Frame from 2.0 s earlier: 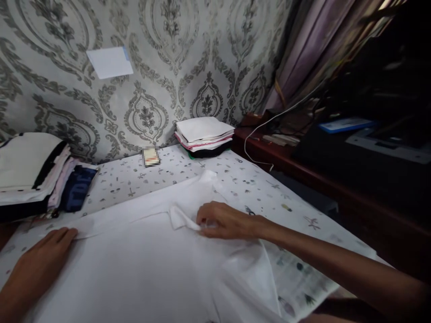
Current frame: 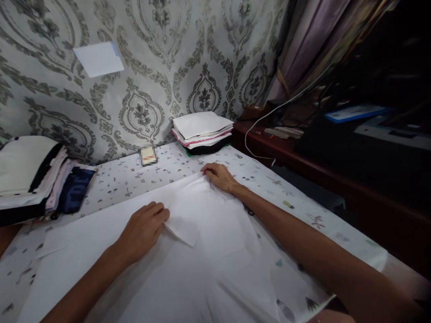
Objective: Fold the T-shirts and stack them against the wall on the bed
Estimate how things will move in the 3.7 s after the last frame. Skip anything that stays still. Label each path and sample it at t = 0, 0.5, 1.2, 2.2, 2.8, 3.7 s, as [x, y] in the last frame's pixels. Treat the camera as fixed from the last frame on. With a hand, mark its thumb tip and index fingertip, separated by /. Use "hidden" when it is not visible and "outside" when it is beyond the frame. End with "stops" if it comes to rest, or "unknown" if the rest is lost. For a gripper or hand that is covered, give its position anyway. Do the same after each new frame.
left hand: [158, 218]/[164, 226] [156, 223]/[165, 221] [146, 219]/[153, 223] [146, 205]/[148, 208] [74, 230]/[64, 225] [62, 226]/[61, 229]
right hand: [208, 173]/[201, 173] [213, 171]/[208, 173] [188, 218]/[178, 190] [189, 219]/[179, 195] unknown

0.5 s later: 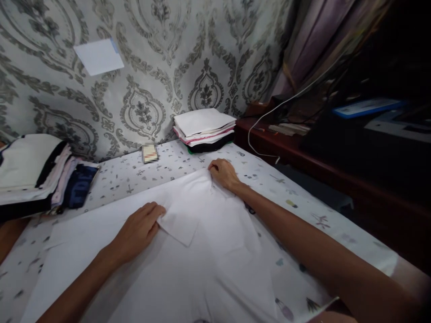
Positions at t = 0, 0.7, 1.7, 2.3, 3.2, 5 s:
white T-shirt: [165, 251] [169, 253] [167, 251] [160, 244] [164, 246] [144, 236]
left hand: [155, 219]/[164, 217] [146, 216]/[153, 220] [147, 202]/[148, 205] [78, 225]/[69, 220] [66, 221]/[67, 224] unknown
right hand: [214, 168]/[209, 171] [187, 215]/[178, 188] [188, 216]/[179, 192] unknown

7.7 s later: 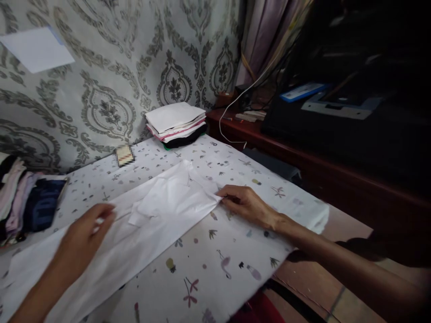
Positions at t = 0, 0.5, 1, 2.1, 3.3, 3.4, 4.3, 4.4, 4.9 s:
white T-shirt: [125, 229] [141, 226] [140, 223] [138, 225] [141, 224] [141, 224] [152, 227] [140, 220] [141, 221]
right hand: [221, 200]/[217, 202] [224, 196]/[214, 186] [223, 199]/[212, 184] [229, 188]/[218, 181] [221, 190]/[220, 189] [221, 190]/[222, 189] [225, 196]/[224, 197] [225, 195]/[225, 198] [231, 196]/[228, 201]

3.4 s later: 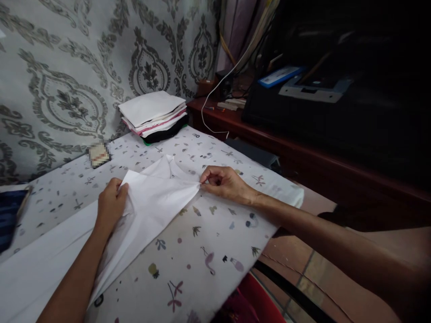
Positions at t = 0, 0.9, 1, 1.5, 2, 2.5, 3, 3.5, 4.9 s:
white T-shirt: [114, 233] [127, 235] [111, 230] [112, 230] [111, 231] [113, 232] [104, 238] [98, 249] [99, 251]
left hand: [126, 185]/[123, 189] [141, 187]/[136, 186] [166, 200]/[162, 203] [179, 209]/[177, 218] [186, 187]/[189, 189] [188, 191]/[189, 193] [133, 179]/[135, 179] [127, 194]/[117, 207] [138, 200]/[139, 187]
right hand: [201, 185]/[202, 184] [206, 190]/[206, 191] [206, 189]/[207, 192] [212, 190]/[210, 196] [211, 190]/[206, 192] [206, 187]/[202, 188] [195, 189]/[197, 196] [185, 190]/[181, 191] [179, 192]/[177, 191]

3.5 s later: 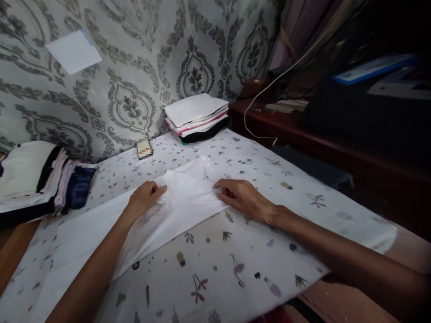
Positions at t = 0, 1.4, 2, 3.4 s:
left hand: [165, 185]/[155, 195] [174, 192]/[174, 181] [120, 240]/[124, 238] [41, 272]/[44, 263]
right hand: [220, 193]/[214, 193] [214, 193]/[211, 192] [173, 215]/[172, 215] [188, 201]/[183, 187]

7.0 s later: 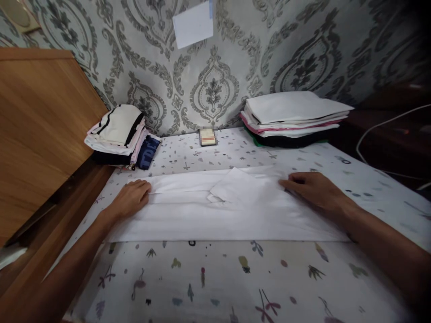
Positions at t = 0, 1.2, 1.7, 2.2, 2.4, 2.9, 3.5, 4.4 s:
white T-shirt: [209, 204] [203, 206] [196, 206] [194, 206] stops
left hand: [146, 193]/[149, 195] [190, 202]/[178, 194] [128, 189]/[128, 191] [121, 183]/[121, 177] [123, 190]/[124, 179] [138, 206]/[135, 191] [139, 196]/[140, 181] [130, 180]/[133, 179]
right hand: [278, 179]/[291, 188] [204, 186]/[202, 189] [197, 186]/[196, 186] [192, 201]/[187, 186] [193, 199]/[187, 187] [204, 196]/[200, 184] [213, 185]/[214, 174] [255, 180]/[248, 176]

